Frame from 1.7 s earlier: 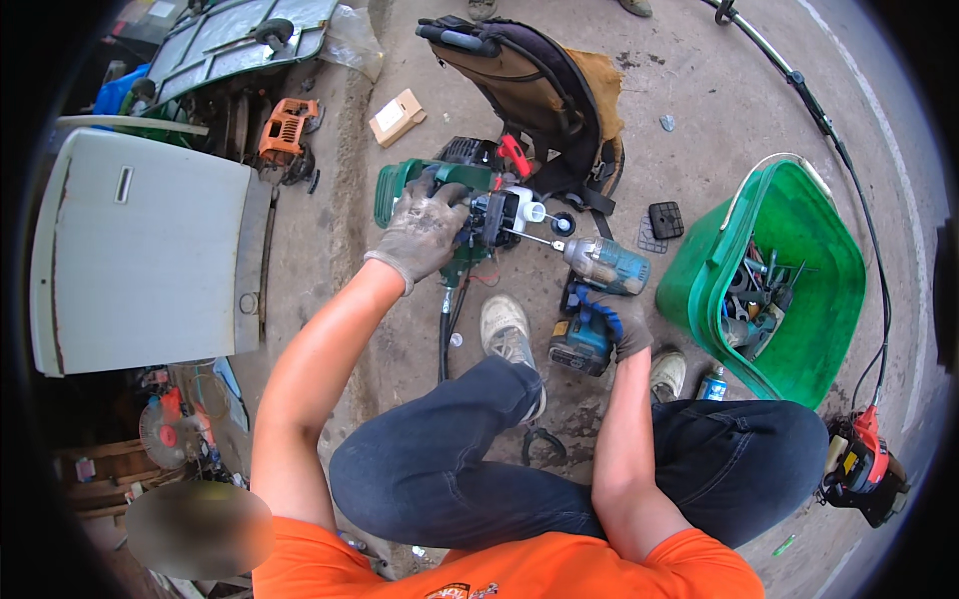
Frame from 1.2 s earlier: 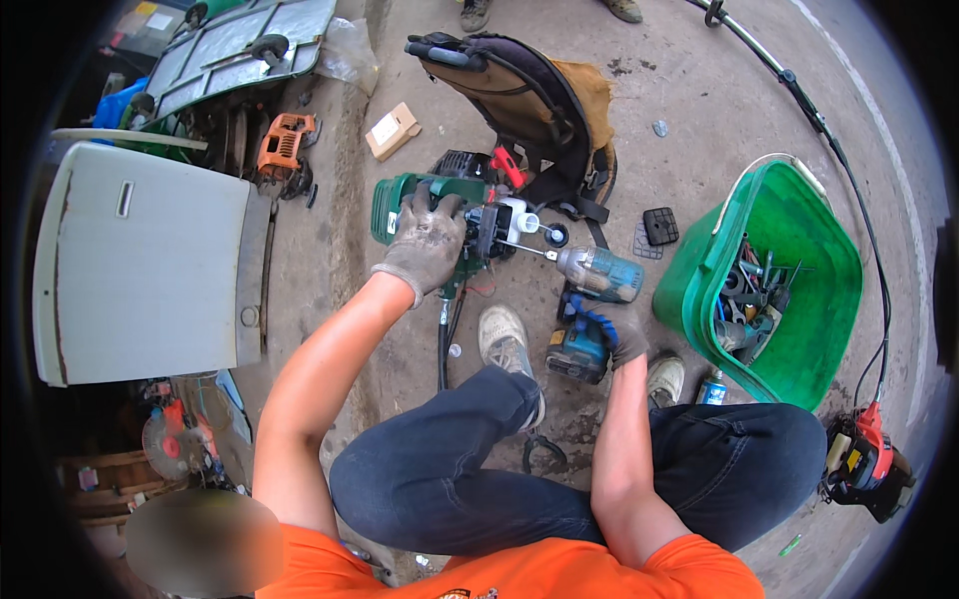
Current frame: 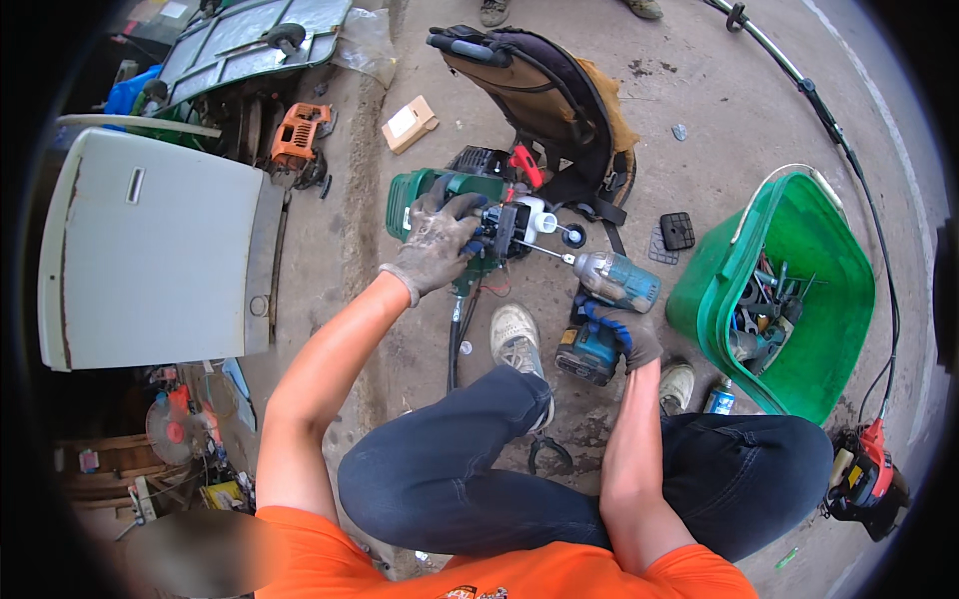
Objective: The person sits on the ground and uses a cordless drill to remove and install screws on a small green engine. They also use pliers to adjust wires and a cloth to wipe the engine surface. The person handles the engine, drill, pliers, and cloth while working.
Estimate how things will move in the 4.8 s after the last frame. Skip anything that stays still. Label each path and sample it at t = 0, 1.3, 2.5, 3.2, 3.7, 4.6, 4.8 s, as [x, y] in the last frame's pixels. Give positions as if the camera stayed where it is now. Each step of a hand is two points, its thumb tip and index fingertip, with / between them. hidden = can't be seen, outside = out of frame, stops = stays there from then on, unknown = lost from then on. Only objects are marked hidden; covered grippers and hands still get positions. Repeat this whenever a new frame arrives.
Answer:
blue cordless drill: [605, 305] [612, 308] [618, 296] [622, 289] [618, 292] [620, 306] [623, 310]
left hand: [469, 254]/[480, 221] [481, 259]/[484, 218] [486, 260]/[486, 214] [486, 260]/[483, 220] [488, 259]/[487, 219] [485, 233]/[479, 194] [511, 261]/[509, 204]
right hand: [592, 309]/[591, 289] [592, 313]/[594, 289] [597, 296]/[598, 276] [602, 293]/[605, 270] [598, 295]/[599, 272] [602, 314]/[605, 277] [606, 315]/[610, 277]

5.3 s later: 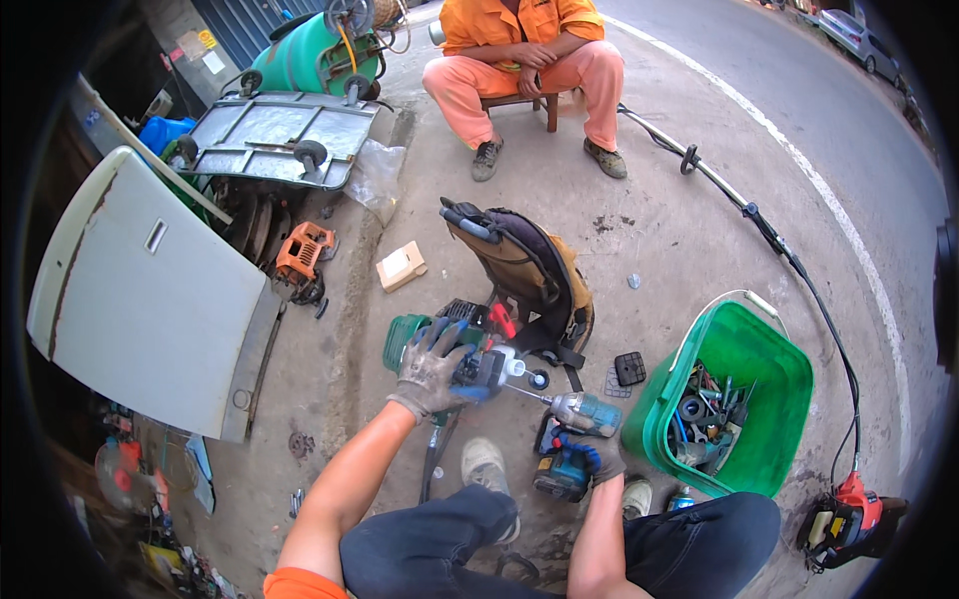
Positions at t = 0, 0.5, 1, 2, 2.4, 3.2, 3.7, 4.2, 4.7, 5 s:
left hand: [479, 396]/[469, 348] [476, 395]/[477, 345] [455, 392]/[473, 350] stops
right hand: [562, 441]/[563, 412] [561, 434]/[566, 403] [551, 434]/[554, 418] [555, 435]/[548, 416] [552, 434]/[547, 417] [547, 435]/[548, 419] [546, 434]/[548, 418] [555, 425]/[554, 406] stops

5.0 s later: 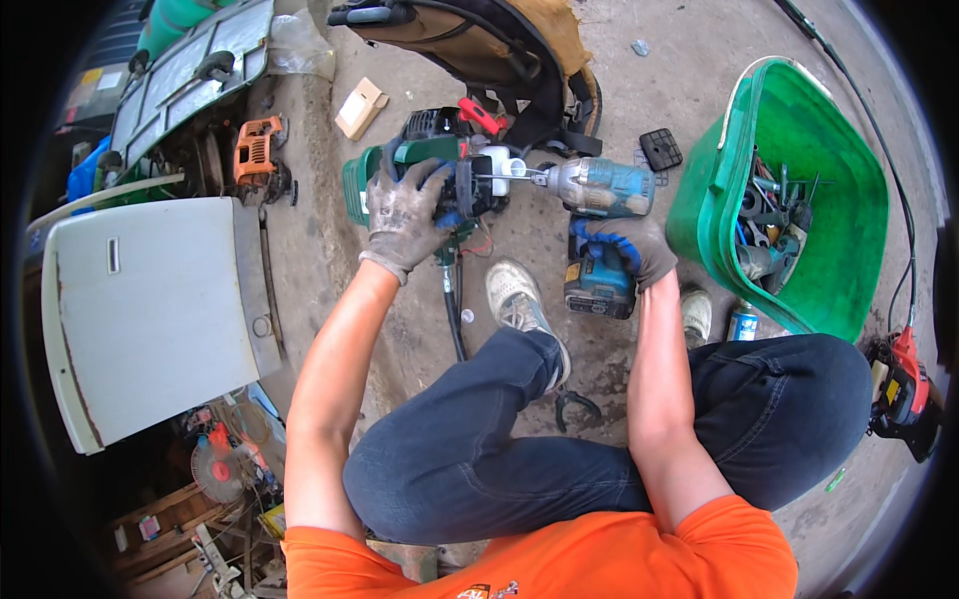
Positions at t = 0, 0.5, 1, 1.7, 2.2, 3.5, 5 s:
blue cordless drill: [602, 223] [601, 224] [620, 226] [626, 355] [633, 334] stops
black foam air filter: [659, 150] [659, 150] [659, 150] [659, 150] [659, 150] [659, 145] [531, 191]
black filter cover with red knob: hidden hidden [582, 237] [582, 237] [585, 223] [568, 201] [568, 201]
left hand: [447, 220]/[449, 169] [449, 218]/[450, 168] [452, 219]/[451, 166] [433, 217]/[437, 182] [425, 215]/[434, 182] [434, 224]/[435, 202] [467, 250]/[481, 207]
right hand: [580, 227]/[578, 207] [580, 229]/[577, 205] [613, 229]/[604, 198] [615, 346]/[609, 342] [560, 232]/[566, 233] [646, 153]/[691, 132] [531, 194]/[522, 193]

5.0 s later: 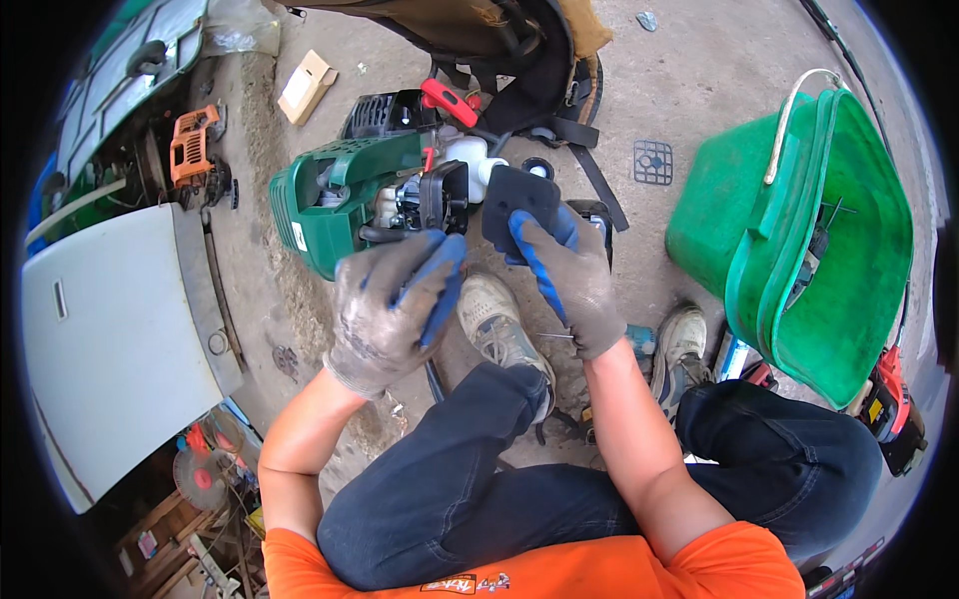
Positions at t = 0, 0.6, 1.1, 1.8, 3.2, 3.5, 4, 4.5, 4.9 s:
black foam air filter: [518, 208] [459, 208] stops
round black fuel cap: [538, 169] [538, 169] [538, 169] [538, 169] [537, 175] [525, 173] [538, 170] [504, 169] [504, 170]
left hand: [436, 290]/[453, 241] [394, 255]/[399, 196] [440, 243]/[442, 181] [456, 247]/[460, 181] [462, 247]/[452, 172] [446, 247]/[427, 165] [359, 196]/[331, 156] [374, 195]/[335, 152] [374, 194]/[335, 152]
right hand: [519, 213]/[505, 206] [445, 258]/[482, 198] [473, 252]/[481, 196] [468, 248]/[472, 190] [536, 202]/[548, 141] [510, 194]/[522, 150] [514, 188]/[524, 138] [521, 190]/[499, 146] [498, 158]/[519, 170]

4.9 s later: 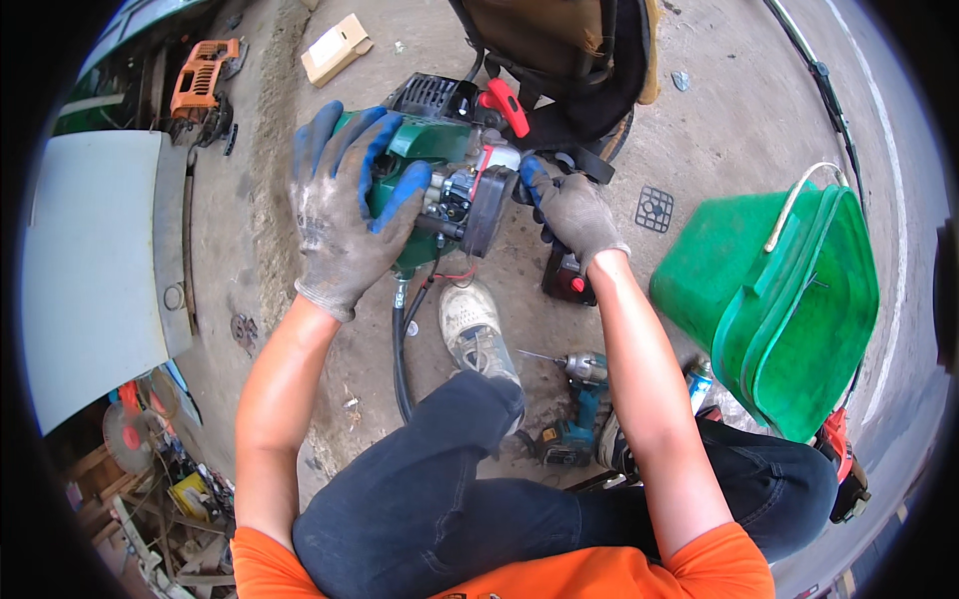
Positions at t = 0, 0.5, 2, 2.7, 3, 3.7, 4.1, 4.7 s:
small green engine: [412, 172] [414, 170] [420, 170] [411, 169] [413, 166] [390, 168] stops
black plastic grid: [653, 208] [653, 208] [653, 208] [653, 208] [653, 204] [548, 237] [502, 215] [501, 215]
left hand: [415, 175]/[392, 119] [413, 175]/[391, 119] [416, 179]/[391, 122] [410, 175]/[385, 119] [408, 183]/[384, 121] [502, 305]/[500, 236] [480, 285]/[485, 251] [482, 256]/[521, 158]
right hand: [527, 173]/[537, 189] [556, 212]/[576, 154] [506, 179]/[524, 170] [562, 162]/[574, 176] [635, 211]/[684, 204] [571, 231]/[553, 206] [497, 231]/[509, 192] [492, 243]/[505, 189]

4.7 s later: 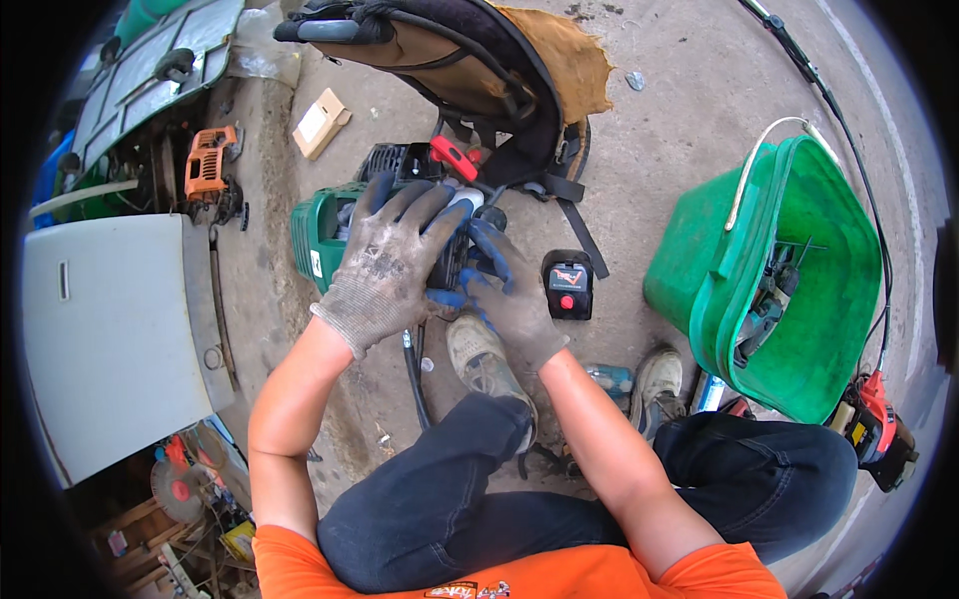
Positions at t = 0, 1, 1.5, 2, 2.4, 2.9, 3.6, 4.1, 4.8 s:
black filter cover with red knob: [566, 285] [565, 277] [554, 234] [494, 211] [498, 205] [509, 200] [486, 229] [470, 232] [461, 230]
left hand: [453, 292]/[463, 203] [452, 293]/[456, 213] [456, 278]/[457, 210] [470, 313]/[445, 277] [478, 264]/[498, 246] [488, 256]/[513, 233] [481, 254]/[507, 222] [482, 252]/[507, 221] [453, 258]/[489, 214]
right hand: [471, 278]/[476, 228] [541, 295]/[607, 265] [571, 261]/[541, 221] [521, 233]/[485, 202] [510, 232]/[487, 186] [511, 236]/[498, 187] [510, 284]/[492, 174] [496, 283]/[468, 181] [496, 277]/[468, 177]

